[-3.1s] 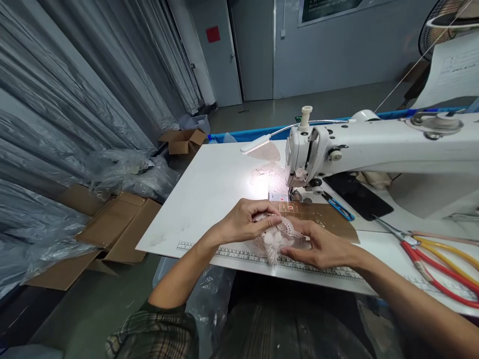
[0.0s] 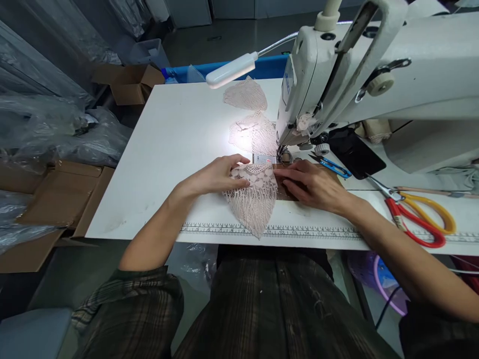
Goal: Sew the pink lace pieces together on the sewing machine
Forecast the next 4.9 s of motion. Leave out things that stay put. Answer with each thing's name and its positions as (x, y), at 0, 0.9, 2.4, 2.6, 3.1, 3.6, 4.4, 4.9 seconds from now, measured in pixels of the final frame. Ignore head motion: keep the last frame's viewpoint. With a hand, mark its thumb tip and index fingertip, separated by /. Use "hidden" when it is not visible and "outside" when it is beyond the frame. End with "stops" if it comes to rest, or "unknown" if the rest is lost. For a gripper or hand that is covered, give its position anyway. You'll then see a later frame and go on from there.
left hand: (253, 185)/(252, 166) (253, 185)/(251, 164) (253, 184)/(245, 158) (253, 182)/(245, 158) (251, 178)/(245, 158) (273, 188)/(275, 177) (270, 190)/(270, 174) (274, 179)/(277, 165)
right hand: (287, 184)/(274, 174) (285, 184)/(271, 178) (289, 192)/(273, 193) (289, 193)/(273, 192) (288, 192)/(272, 191) (288, 192)/(273, 191) (288, 192)/(273, 190) (287, 184)/(276, 181)

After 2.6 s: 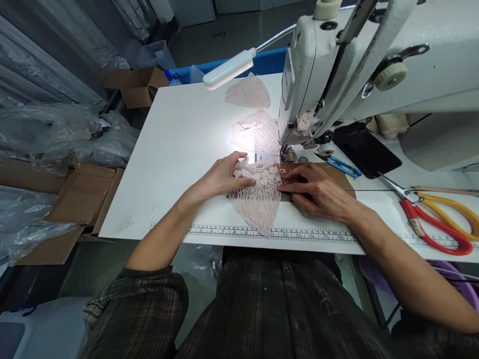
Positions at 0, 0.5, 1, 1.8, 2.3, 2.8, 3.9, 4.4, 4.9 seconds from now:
pink lace piece: (257, 194) (257, 194) (258, 200) (260, 200) (264, 191) (263, 190) (265, 189) (267, 181) (265, 173)
left hand: (255, 183)/(248, 158) (253, 179)/(247, 158) (276, 189)/(278, 177) (273, 191)/(273, 174) (278, 179)/(281, 164) (276, 178)/(282, 163) (278, 185)/(281, 173) (279, 179)/(281, 164) (276, 162)/(278, 152)
right hand: (293, 194)/(276, 193) (292, 193)/(276, 192) (292, 193)/(276, 192) (292, 192)/(276, 191) (291, 184)/(279, 181) (291, 185)/(279, 180) (291, 182)/(280, 177) (290, 179)/(280, 175) (289, 179)/(279, 170)

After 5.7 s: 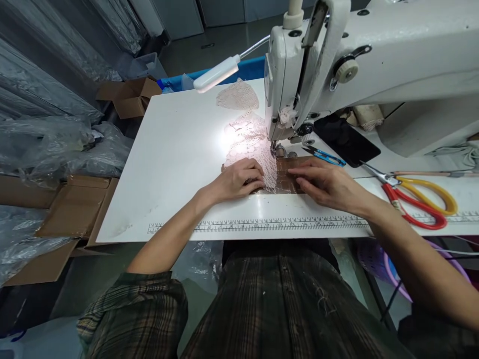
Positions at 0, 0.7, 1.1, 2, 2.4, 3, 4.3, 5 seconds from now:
pink lace piece: (254, 162) (253, 160) (253, 159) (254, 160) (253, 157) (250, 155) (250, 151) (249, 148)
left hand: (265, 185)/(261, 186) (263, 177)/(265, 178) (269, 185)/(270, 186) (267, 191)/(267, 192) (268, 195)/(269, 193) (270, 195)/(269, 183) (270, 186)/(273, 164) (271, 184)/(272, 159)
right hand: (299, 183)/(284, 175) (279, 192)/(269, 180) (282, 202)/(272, 192) (287, 173)/(271, 173) (287, 173)/(272, 171) (283, 172)/(272, 162) (281, 171)/(273, 163) (283, 170)/(276, 165)

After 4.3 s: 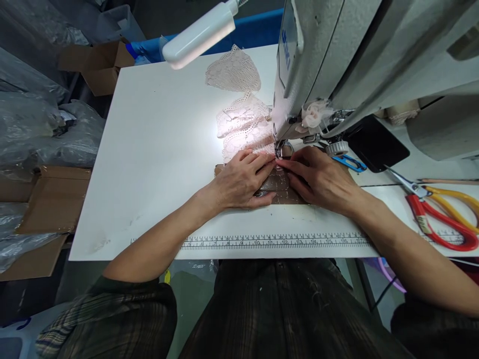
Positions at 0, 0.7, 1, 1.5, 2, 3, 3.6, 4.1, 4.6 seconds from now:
pink lace piece: (249, 150) (249, 145) (248, 142) (248, 136) (247, 136) (247, 135) (244, 131) (232, 132) (236, 170)
left hand: (274, 194)/(278, 166) (275, 191)/(276, 160) (275, 191)/(277, 156) (275, 183)/(279, 154) (273, 183)/(279, 154) (274, 184)/(280, 154) (278, 185)/(273, 140) (257, 146)/(266, 151) (243, 151)/(228, 162)
right hand: (288, 176)/(277, 164) (289, 174)/(280, 166) (295, 175)/(284, 167) (303, 153)/(295, 163) (303, 140)/(302, 162) (296, 160)/(298, 165) (303, 157)/(304, 161) (341, 155)/(333, 155) (336, 157)/(339, 161)

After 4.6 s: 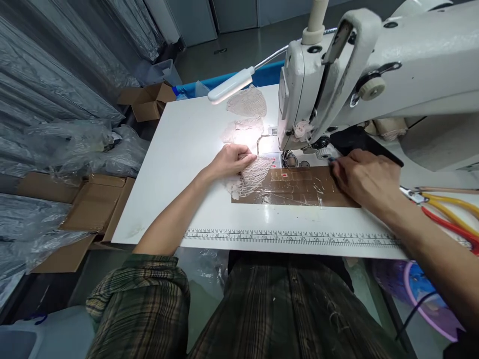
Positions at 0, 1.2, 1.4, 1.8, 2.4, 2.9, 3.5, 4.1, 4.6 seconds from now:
pink lace piece: (249, 175) (232, 168) (226, 165) (235, 162) (234, 158) (234, 159) (239, 157) (237, 148) (230, 142)
blue thread snips: hidden (255, 193) (271, 199) stops
left hand: (256, 159)/(243, 167) (231, 139)/(230, 147) (225, 137)/(226, 144) (229, 144)/(227, 135) (226, 143)/(220, 130) (226, 144)/(221, 132) (225, 151)/(223, 134) (219, 145)/(215, 128) (212, 136)/(211, 142)
right hand: (335, 166)/(340, 170) (248, 172)/(251, 147) (241, 144)/(239, 136) (240, 133)/(249, 136) (243, 137)/(253, 138) (242, 133)/(249, 135) (250, 128)/(259, 134) (252, 129)/(262, 136) (245, 131)/(250, 131)

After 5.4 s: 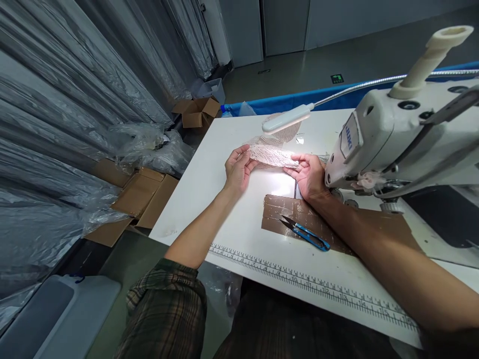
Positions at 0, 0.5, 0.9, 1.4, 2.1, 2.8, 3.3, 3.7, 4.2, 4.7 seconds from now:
pink lace piece: (272, 157) (273, 156) (273, 155) (272, 157) (270, 194) stops
pink lace piece: (280, 147) (280, 147) (280, 147) (280, 147) (280, 147) (268, 158) (266, 155) (283, 163) (268, 158) (271, 159)
left hand: (250, 152)/(247, 149) (247, 149)/(246, 150) (251, 151)/(246, 151) (253, 155)/(247, 150) (235, 159)/(234, 162) (267, 167)/(259, 146) (251, 154)/(252, 137) (258, 150)/(265, 152) (248, 150)/(247, 144) (248, 154)/(250, 147)
right hand: (302, 152)/(296, 160) (308, 147)/(297, 159) (290, 159)/(294, 155) (290, 166)/(291, 156) (286, 166)/(288, 158) (285, 158)/(282, 162) (280, 160)/(282, 164) (293, 152)/(297, 163) (284, 164)/(288, 157) (289, 164)/(289, 156)

